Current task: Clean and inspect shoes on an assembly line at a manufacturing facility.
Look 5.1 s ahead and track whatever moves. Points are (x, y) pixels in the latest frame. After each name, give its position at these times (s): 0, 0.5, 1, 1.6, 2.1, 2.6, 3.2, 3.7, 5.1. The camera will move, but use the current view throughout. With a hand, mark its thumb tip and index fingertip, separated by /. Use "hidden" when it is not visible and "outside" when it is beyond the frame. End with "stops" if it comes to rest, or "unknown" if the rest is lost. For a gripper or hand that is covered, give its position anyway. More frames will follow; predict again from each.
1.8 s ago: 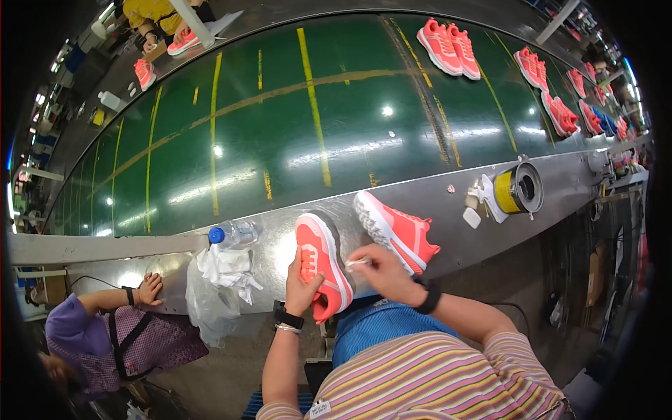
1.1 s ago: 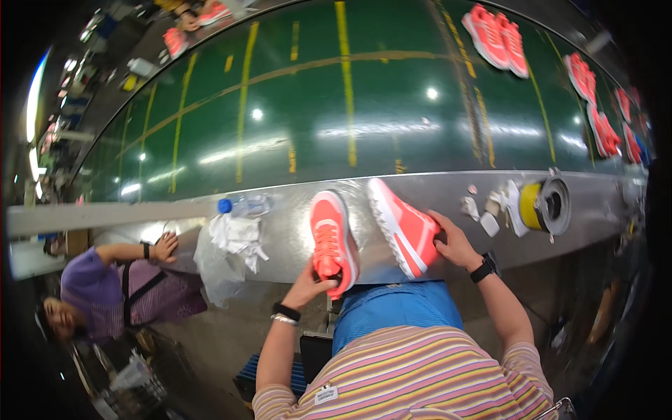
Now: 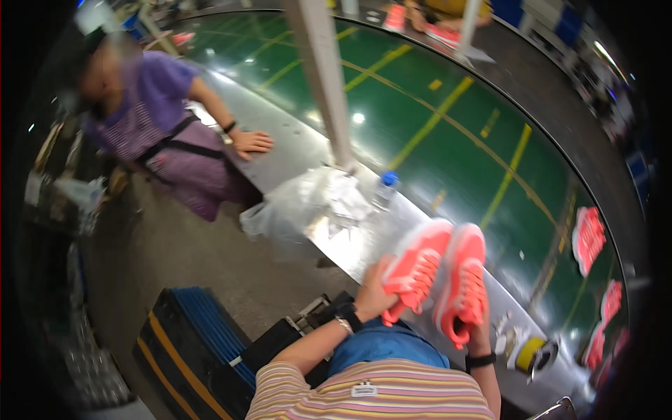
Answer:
coral sneaker with white sole: (417, 268) (396, 262) (414, 269) (413, 280) (403, 283) (399, 289) (417, 282) (411, 287) (424, 270)
coral sneaker with white sole: (463, 283) (440, 277) (445, 285) (452, 290) (442, 302) (463, 306) (471, 309) (460, 309) (449, 308)
small white cloth: (502, 322) (502, 322) (502, 322) (502, 322) (502, 322) (502, 322) (502, 322) (502, 322) (473, 274)
left hand: (403, 291)/(388, 257) (390, 292)/(370, 259) (406, 297)/(386, 263) (401, 310)/(394, 274) (391, 288)/(385, 270) (385, 281)/(389, 281) (403, 270)/(407, 274) (400, 280)/(402, 280) (446, 320)/(456, 285)
right hand: (470, 304)/(476, 283) (440, 305)/(465, 281) (441, 310)/(471, 285) (441, 318)/(473, 295) (443, 320)/(459, 299) (474, 317)/(462, 306) (482, 320)/(471, 308) (468, 319)/(456, 311) (463, 282)/(463, 281)

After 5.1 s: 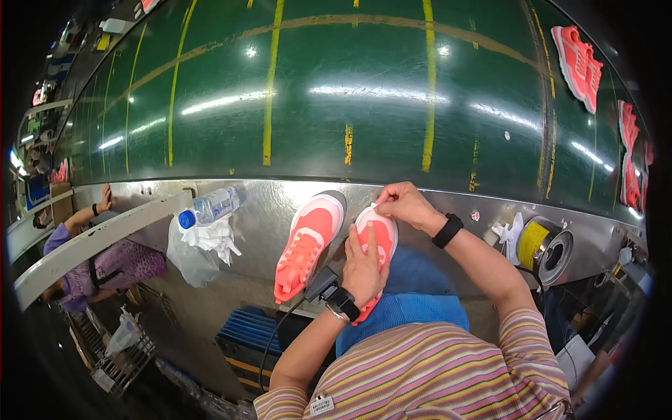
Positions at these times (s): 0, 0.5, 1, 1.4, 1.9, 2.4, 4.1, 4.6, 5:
small white cloth: (376, 205) (382, 206) (382, 205) (382, 203) (382, 199) (383, 199) (388, 202) (417, 203) (567, 260)
right hand: (377, 211)/(377, 208) (379, 212)/(380, 211) (381, 212)/(383, 212) (385, 211)/(384, 210) (378, 211)/(378, 207) (381, 213)/(379, 208) (381, 212)/(382, 211) (403, 213)/(403, 213) (557, 254)/(557, 253)

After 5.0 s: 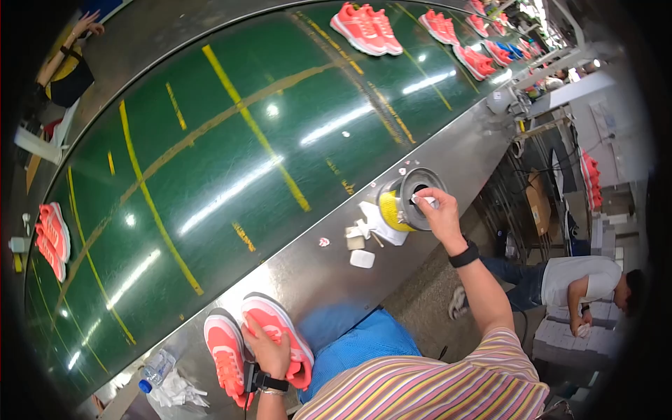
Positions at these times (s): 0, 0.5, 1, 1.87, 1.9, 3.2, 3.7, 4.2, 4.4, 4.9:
small white cloth: (420, 198) (426, 200) (281, 277) (256, 285) (255, 286) (252, 293) (250, 296) (257, 289) stops
left hand: (283, 335)/(243, 314) (278, 336)/(237, 316) (290, 321)/(247, 306) stops
right hand: (415, 201)/(415, 199) (422, 200)/(422, 198) (277, 279)/(274, 275) (254, 295)/(256, 294) (254, 295)/(256, 294) (254, 295)/(252, 295) (250, 297)/(250, 295) (255, 297)/(255, 295) stops

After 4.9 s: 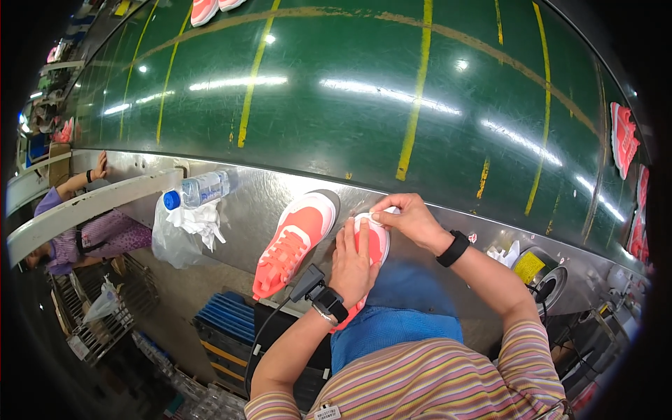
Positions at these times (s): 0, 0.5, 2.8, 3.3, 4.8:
coral sneaker with white sole: (294, 243) (294, 243) (294, 243) (294, 243) (303, 223)
small white cloth: (385, 212) (382, 208) (383, 206) (383, 209) (431, 240)
right hand: (377, 216)/(376, 215) (376, 213)/(378, 214) (374, 215)/(375, 215) (375, 215)/(376, 215) (344, 302)/(365, 265)

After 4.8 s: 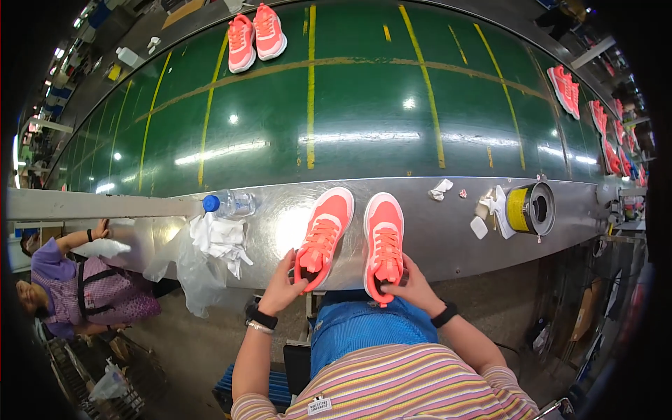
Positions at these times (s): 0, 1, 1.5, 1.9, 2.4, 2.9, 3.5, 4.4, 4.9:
coral sneaker with white sole: (323, 237) (339, 244) (337, 243) (335, 244) (335, 241) (309, 222) stops
coral sneaker with white sole: (384, 246) (397, 248) (393, 244) (390, 244) (384, 242) (376, 245) (372, 249) stops
small white cloth: (440, 190) (440, 190) (440, 190) (440, 190) (440, 190) (440, 190) (437, 185) (395, 185) (395, 186)
left hand: (299, 278)/(290, 249) (313, 275)/(315, 245) (324, 286)/(320, 255) (327, 286)/(324, 259) (330, 282)/(324, 254) (308, 251)/(284, 218) (379, 222)/(356, 207) (383, 224)/(370, 214) (384, 226)/(371, 213)
right hand: (383, 288)/(390, 252) (394, 277)/(419, 243) (406, 274)/(423, 240) (402, 275)/(420, 241) (401, 270)/(412, 237) (384, 274)/(400, 241) (426, 211)/(430, 196) (384, 205)/(385, 204) (387, 207)/(388, 207)

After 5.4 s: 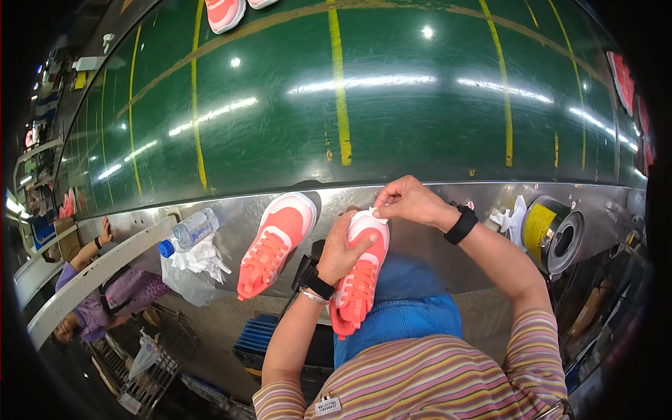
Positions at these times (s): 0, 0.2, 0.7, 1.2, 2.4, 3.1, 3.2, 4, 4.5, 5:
coral sneaker with white sole: (276, 244) (276, 244) (276, 244) (276, 244) (290, 231) (341, 250) (346, 248) (349, 278) (346, 277) (344, 272)
coral sneaker with white sole: (359, 271) (359, 271) (361, 272) (361, 271) (387, 250) stops
small white cloth: (378, 213) (382, 213) (380, 212) (381, 210) (393, 255) (325, 264) (329, 265) (306, 241) (301, 272) (295, 310)
left hand: (373, 235)/(360, 215) (373, 236)/(360, 214) (376, 239)/(359, 212) (376, 240)/(360, 212) (278, 285)/(255, 251) (319, 289)/(302, 249) (328, 293)/(310, 252) (334, 319)/(332, 278) stops
right hand: (377, 214)/(381, 212) (379, 216)/(381, 213) (380, 214)/(381, 213) (382, 217)/(384, 214) (412, 235)/(408, 220) (344, 247)/(342, 238) (348, 247)/(346, 239) (324, 226)/(327, 223) (327, 256)/(327, 252) (322, 293)/(318, 289)

